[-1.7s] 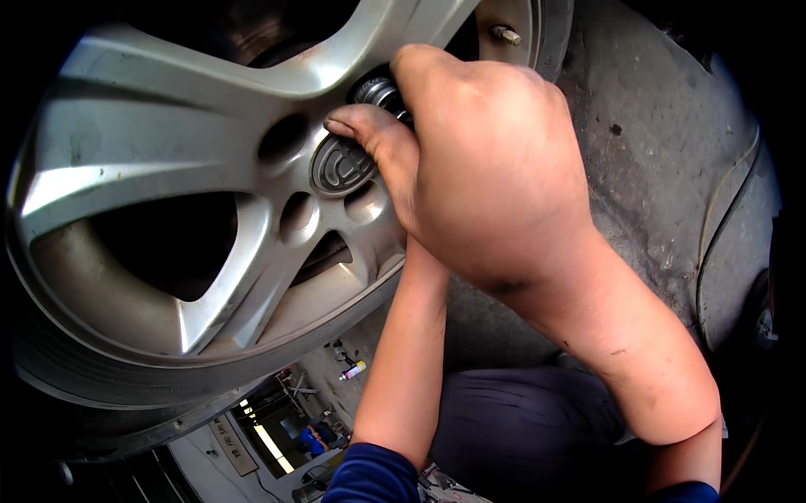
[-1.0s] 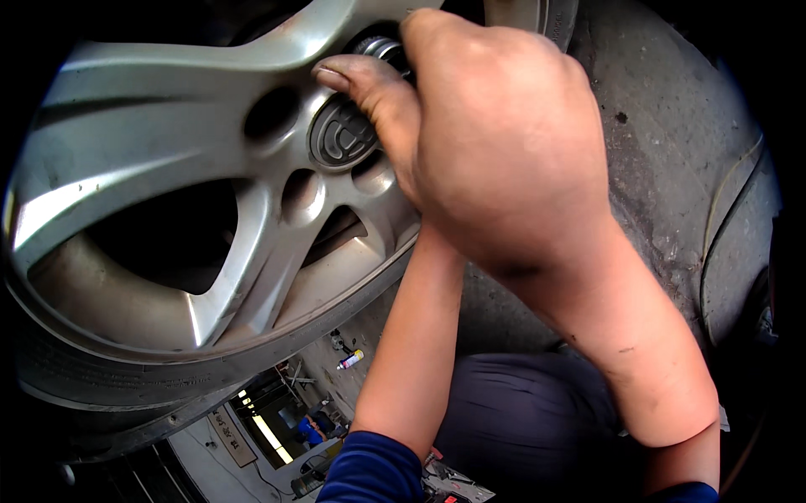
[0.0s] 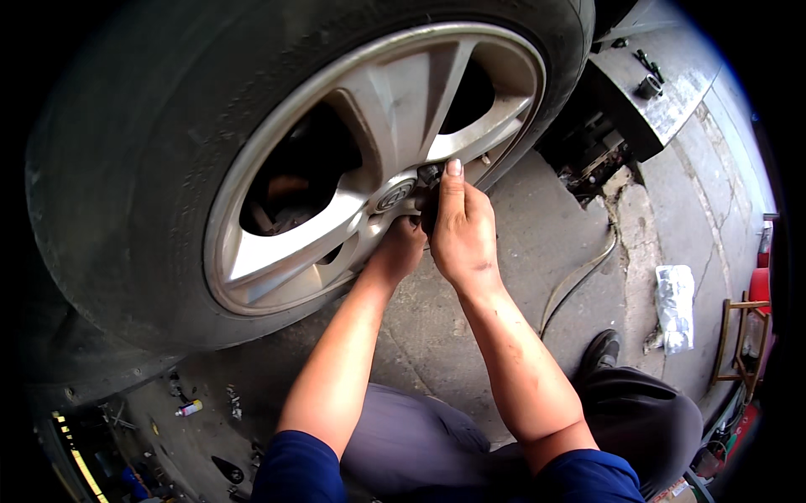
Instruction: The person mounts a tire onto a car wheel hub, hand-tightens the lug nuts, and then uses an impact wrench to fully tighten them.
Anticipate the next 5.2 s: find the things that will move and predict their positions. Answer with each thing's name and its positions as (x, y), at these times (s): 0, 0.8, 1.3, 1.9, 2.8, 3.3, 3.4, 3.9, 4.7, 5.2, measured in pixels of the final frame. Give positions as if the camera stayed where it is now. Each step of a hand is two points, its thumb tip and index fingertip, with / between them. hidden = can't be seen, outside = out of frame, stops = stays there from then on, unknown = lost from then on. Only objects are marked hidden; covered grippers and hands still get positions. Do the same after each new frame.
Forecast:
car wheel with tire and silver alloy rim: (394, 196) (408, 190) (406, 189) (413, 188) (421, 188) (409, 190) (411, 188) (410, 188) (407, 188) (416, 183)
left hand: (436, 214)/(437, 199) (438, 204)/(438, 183) (429, 204)/(435, 215) (434, 203)/(437, 201) (446, 205)/(441, 183) (432, 197)/(442, 195) (437, 193)/(444, 190) (444, 204)/(444, 183) (436, 205)/(433, 182) (445, 204)/(445, 185)
right hand: (448, 168)/(431, 207) (427, 193)/(451, 175) (454, 164)/(419, 206) (444, 172)/(428, 200) (430, 179)/(450, 181) (426, 185)/(452, 180) (425, 184)/(447, 174) (433, 174)/(443, 183) (416, 182)/(440, 175) (437, 171)/(440, 192)

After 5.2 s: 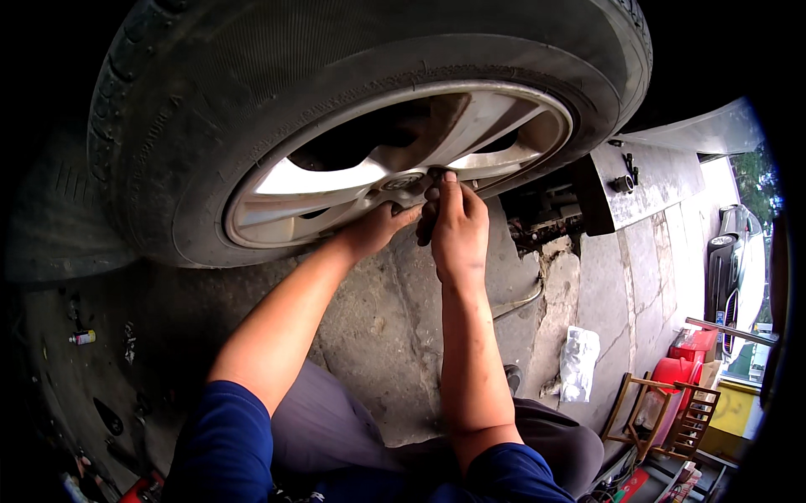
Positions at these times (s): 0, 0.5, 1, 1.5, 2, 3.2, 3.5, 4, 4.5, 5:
car wheel with tire and silver alloy rim: (402, 181) (397, 181) (401, 184) (401, 182) (399, 182) (403, 182) (404, 182) (398, 182) (383, 179) (362, 177)
dark steel lug socket: (438, 176) (438, 179) (443, 181) (441, 177) (441, 179) (440, 178) (444, 178) (440, 177) (432, 176) (580, 224)
left hand: (420, 209)/(425, 193) (420, 206)/(424, 189) (424, 210)/(432, 190) (423, 210)/(429, 186) (424, 212)/(427, 194) (421, 213)/(426, 195) (424, 209)/(431, 187) (419, 208)/(423, 189) (407, 209)/(417, 196) (407, 212)/(394, 208)
right hand: (441, 178)/(431, 196) (448, 180)/(426, 197) (441, 179)/(449, 184) (444, 177)/(441, 188) (459, 179)/(430, 192) (454, 174)/(437, 190) (450, 175)/(444, 188) (431, 176)/(434, 189) (435, 176)/(423, 190) (600, 202)/(585, 199)

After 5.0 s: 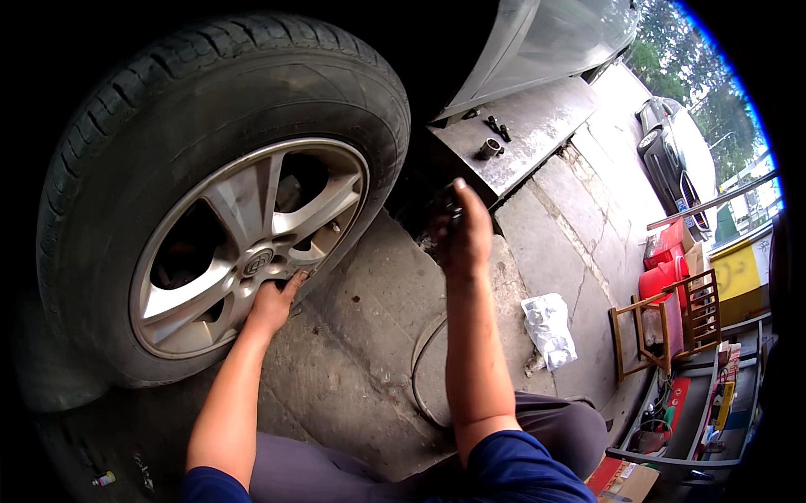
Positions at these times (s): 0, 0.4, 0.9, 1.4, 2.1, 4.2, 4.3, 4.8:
car wheel with tire and silver alloy rim: (257, 262) (243, 269) (262, 257) stops
dark steel lug socket: (451, 214) (511, 186) (564, 163) (331, 300) (303, 305) (248, 283) (246, 286) (252, 281)
dark lug bolt: (505, 132) (505, 132) (546, 155) (302, 303) (284, 307) hidden hidden hidden
left hand: (304, 275)/(297, 276) (297, 282)/(290, 282) (307, 280)/(290, 282) (291, 307)/(298, 309) (276, 311)/(276, 310) (231, 319)/(219, 332) (231, 319)/(220, 331) (235, 314)/(221, 332)
right hand: (461, 184)/(446, 189) (504, 134)/(503, 117) (548, 148)/(554, 149) (305, 314)/(315, 292) (302, 303)/(295, 294) (262, 280)/(243, 303) (263, 280)/(242, 308) (245, 297)/(265, 301)

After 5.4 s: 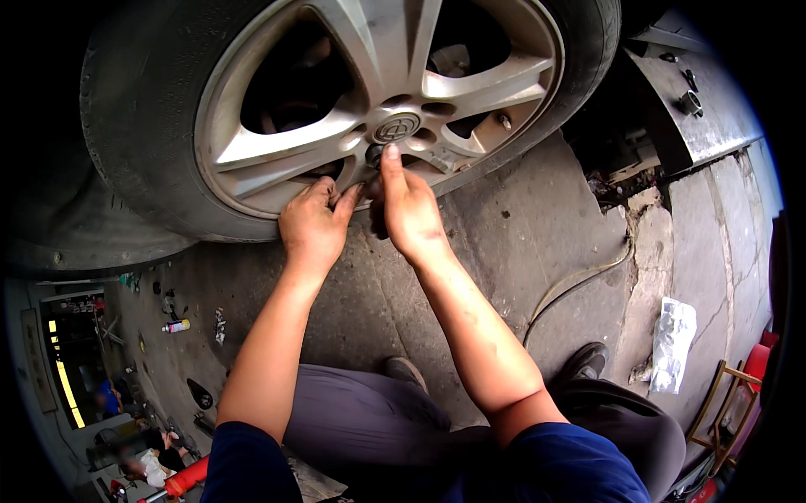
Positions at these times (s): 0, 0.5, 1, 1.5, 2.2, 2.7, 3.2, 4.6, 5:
car wheel with tire and silver alloy rim: (397, 128) (400, 129) (397, 126) (399, 127) (400, 126) (397, 127) (377, 125) (383, 125) (395, 127)
left hand: (357, 189)/(332, 205) (354, 188)/(331, 202) (354, 189)/(331, 203) (356, 189)/(332, 200) (358, 189)/(332, 201) (352, 191)/(330, 204) (353, 189)/(319, 182) (310, 176)/(294, 177) (343, 193)/(332, 202)
right hand: (386, 146)/(377, 196) (383, 154)/(395, 173) (367, 166)/(401, 167) (386, 154)/(382, 182) (370, 164)/(400, 173) (400, 152)/(364, 181) (453, 159)/(490, 137) (384, 187)/(414, 171) (373, 190)/(400, 176)

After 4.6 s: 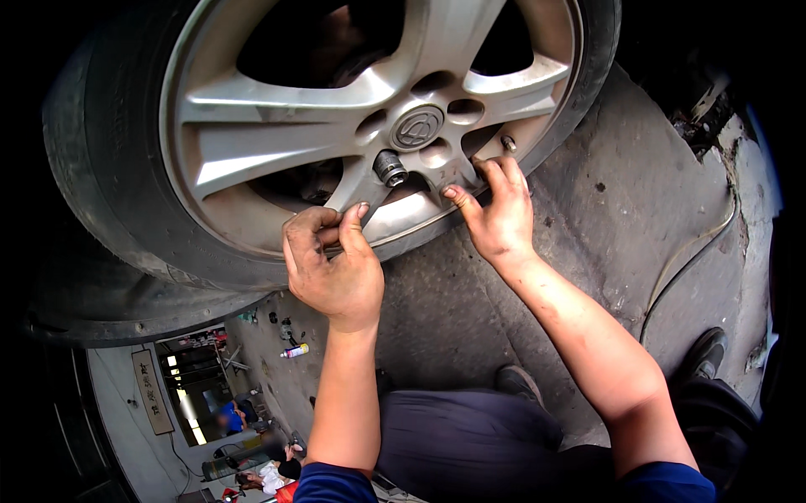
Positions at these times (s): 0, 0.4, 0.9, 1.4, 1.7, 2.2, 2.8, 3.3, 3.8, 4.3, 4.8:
car wheel with tire and silver alloy rim: (417, 127) (431, 125) (467, 113) (476, 104) (474, 105) (475, 102) (473, 102) (474, 92) (473, 98) stops
left hand: (353, 207)/(331, 216) (393, 216)/(383, 229) (441, 215)/(440, 227) (445, 228)/(441, 237) (447, 228)/(442, 245) (445, 231)/(441, 238) stops
right hand: (448, 192)/(477, 165) (438, 198)/(465, 175) (447, 193)/(477, 167) (394, 177)/(406, 159) (420, 136)/(416, 190) (386, 164)/(418, 173) (412, 137)/(412, 182) (417, 126)/(401, 175) (431, 128)/(400, 182) (420, 131)/(404, 189) (395, 150)/(408, 187)

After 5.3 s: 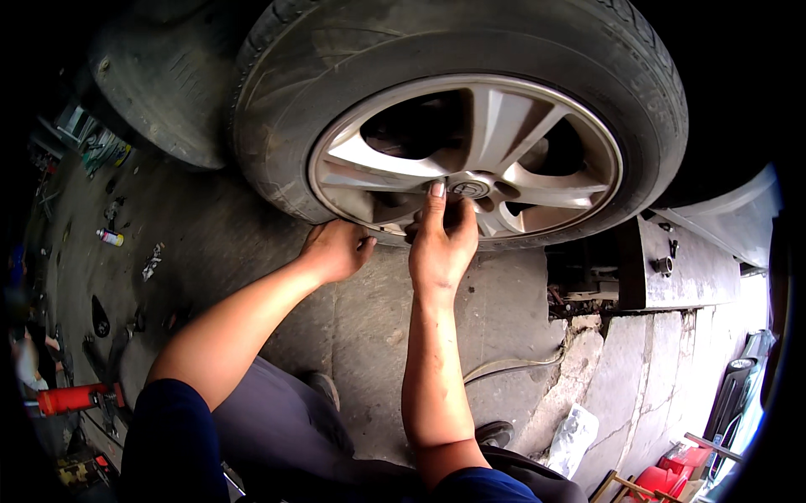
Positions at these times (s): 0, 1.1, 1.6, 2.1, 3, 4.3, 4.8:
car wheel with tire and silver alloy rim: (470, 189) (465, 189) (463, 187) (453, 186) (459, 186) (472, 190) (472, 190)
dark steel lug socket: (441, 191) (435, 191) (432, 189) (424, 188) (425, 189) (389, 272) (431, 273)
left hand: (369, 243)/(360, 243) (373, 242)/(366, 240) (367, 241)/(361, 238) (367, 242)/(356, 243) (370, 241)/(359, 244) (402, 258)/(406, 266) (437, 281)/(434, 280)
right hand: (441, 184)/(429, 204) (441, 184)/(422, 203) (449, 189)/(412, 201) (436, 183)/(401, 201) (435, 178)/(411, 200) (607, 234)/(607, 227) (667, 231)/(677, 232)

